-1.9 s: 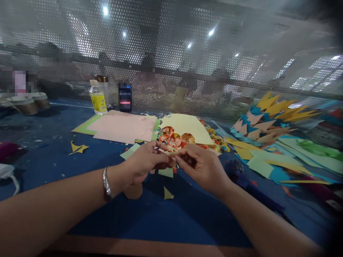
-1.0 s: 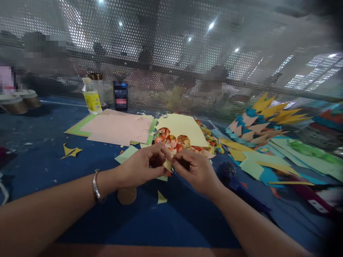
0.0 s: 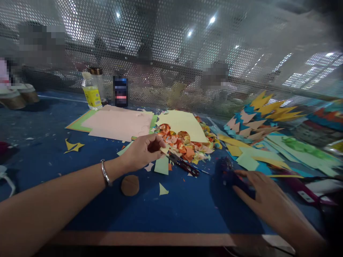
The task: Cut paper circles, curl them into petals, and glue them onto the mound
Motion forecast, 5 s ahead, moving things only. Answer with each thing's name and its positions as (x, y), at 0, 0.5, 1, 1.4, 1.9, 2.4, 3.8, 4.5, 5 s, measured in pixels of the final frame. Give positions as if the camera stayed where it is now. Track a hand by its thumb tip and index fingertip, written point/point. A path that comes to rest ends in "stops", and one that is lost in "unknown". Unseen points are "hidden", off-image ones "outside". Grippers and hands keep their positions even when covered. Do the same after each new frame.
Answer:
small yellow paper petal: (165, 151) (167, 152) (170, 158) (172, 161) (172, 162) (173, 162) (173, 163) (169, 155) (164, 155)
blue hot glue gun: (236, 181) (237, 175) (220, 189) (209, 193) (207, 193) (208, 194) (212, 198) (238, 183) (237, 174)
left hand: (165, 155)/(163, 149) (166, 156)/(165, 150) (167, 159)/(169, 156) (167, 162)/(172, 161) (168, 164)/(172, 163) (167, 165)/(172, 164) (166, 166)/(172, 164) (170, 163)/(168, 152) (164, 161)/(162, 155)
right hand: (234, 185)/(235, 174) (236, 183)/(238, 175) (213, 199)/(210, 186) (203, 202)/(200, 186) (202, 203)/(199, 189) (203, 203)/(200, 188) (208, 208)/(203, 191) (235, 191)/(230, 181) (234, 178)/(236, 173)

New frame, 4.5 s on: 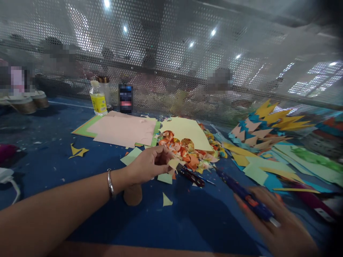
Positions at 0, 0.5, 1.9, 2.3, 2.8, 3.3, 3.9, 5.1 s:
blue hot glue gun: (248, 197) (245, 186) (239, 199) stops
left hand: (175, 172)/(172, 161) (169, 170)/(167, 163) (173, 172)/(174, 160) (174, 169)/(172, 161) (174, 170)/(171, 164) (175, 174)/(173, 168) (175, 175)/(175, 165) (172, 160)/(169, 155)
right hand: (245, 205)/(239, 194) (242, 190)/(245, 185) (174, 168)/(177, 173) (176, 170)/(175, 173) (176, 169)/(175, 173) (175, 169)/(177, 175) (175, 170)/(176, 174) (174, 175)/(175, 179)

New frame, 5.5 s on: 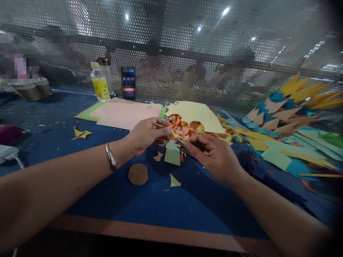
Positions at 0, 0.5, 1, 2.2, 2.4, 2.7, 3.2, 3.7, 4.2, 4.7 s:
small yellow paper petal: (178, 139) (180, 138) (180, 139) (183, 143) (182, 142) (183, 142) (182, 143) (181, 143) (180, 146) (184, 147)
thin wooden stick: (167, 129) (168, 129) (172, 135) (175, 137) (175, 136) (176, 135) (178, 136) (179, 138) (178, 138) (173, 140)
left hand: (172, 131)/(169, 126) (173, 129)/(170, 125) (181, 142)/(179, 131) (182, 143)/(183, 133) (181, 143)/(182, 133) (181, 142)/(181, 133) (178, 144)/(183, 137) (179, 143)/(182, 137) (178, 146)/(180, 136) (184, 150)/(182, 138)
right hand: (185, 145)/(189, 152) (191, 138)/(193, 142) (185, 143)/(186, 145) (186, 144)/(187, 146) (186, 145)/(186, 147) (187, 145)/(187, 147) (186, 146)/(186, 148) (186, 147)/(186, 150) (184, 149)/(185, 151) (187, 146)/(189, 150)

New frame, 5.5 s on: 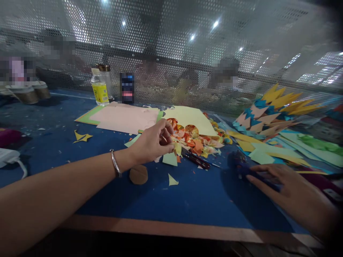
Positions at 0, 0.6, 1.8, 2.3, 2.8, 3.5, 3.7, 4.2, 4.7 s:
small yellow paper petal: (178, 148) (178, 149) (178, 149) (179, 152) (181, 157) (181, 158) stops
blue hot glue gun: (254, 173) (254, 174) hidden (241, 179) (222, 178) stops
thin wooden stick: (170, 139) hidden (168, 140) (178, 145) (180, 148) stops
left hand: (174, 147)/(172, 135) (175, 149)/(175, 135) (178, 151)/(170, 135) (176, 153)/(173, 139) (177, 157)/(177, 144) (176, 157)/(176, 147) stops

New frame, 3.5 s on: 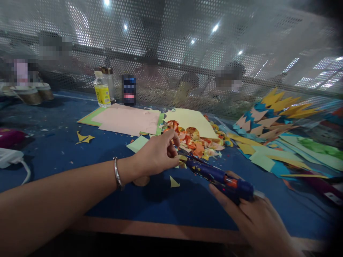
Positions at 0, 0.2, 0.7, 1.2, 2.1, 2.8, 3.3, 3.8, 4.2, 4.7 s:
blue hot glue gun: (222, 180) (223, 180) (223, 180) (224, 181) (227, 181) (240, 175) (245, 172) (248, 179) stops
left hand: (178, 159)/(178, 149) (178, 159)/(178, 149) (178, 161)/(178, 150) (177, 162)/(178, 151) (180, 167)/(178, 153) (178, 160)/(176, 149) (176, 157)/(175, 146) (178, 158)/(177, 149) (181, 153)/(179, 146) (181, 162)/(184, 150)

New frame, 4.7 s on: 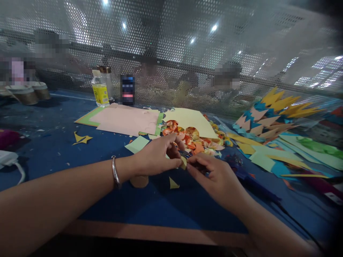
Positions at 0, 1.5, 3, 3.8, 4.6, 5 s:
small yellow paper petal: (183, 163) (159, 156) stops
thin wooden stick: (181, 151) (162, 126) (176, 141) (176, 140) hidden hidden
dark-handled scissors: (197, 163) (197, 163) (197, 163) (197, 163) (197, 161) (194, 154)
light green paper piece: (137, 144) (137, 144) (137, 144) (137, 144) (137, 151) (151, 141)
left hand: (181, 164)/(184, 151) (160, 127)/(161, 126) (144, 145)/(142, 140) (150, 137)/(153, 137) (146, 147)/(141, 140) (156, 133)/(146, 131)
right hand: (187, 165)/(187, 170) (169, 150)/(171, 156) (180, 145)/(183, 149) (180, 140)/(184, 146) (188, 157)/(194, 159) (192, 155)/(197, 158)

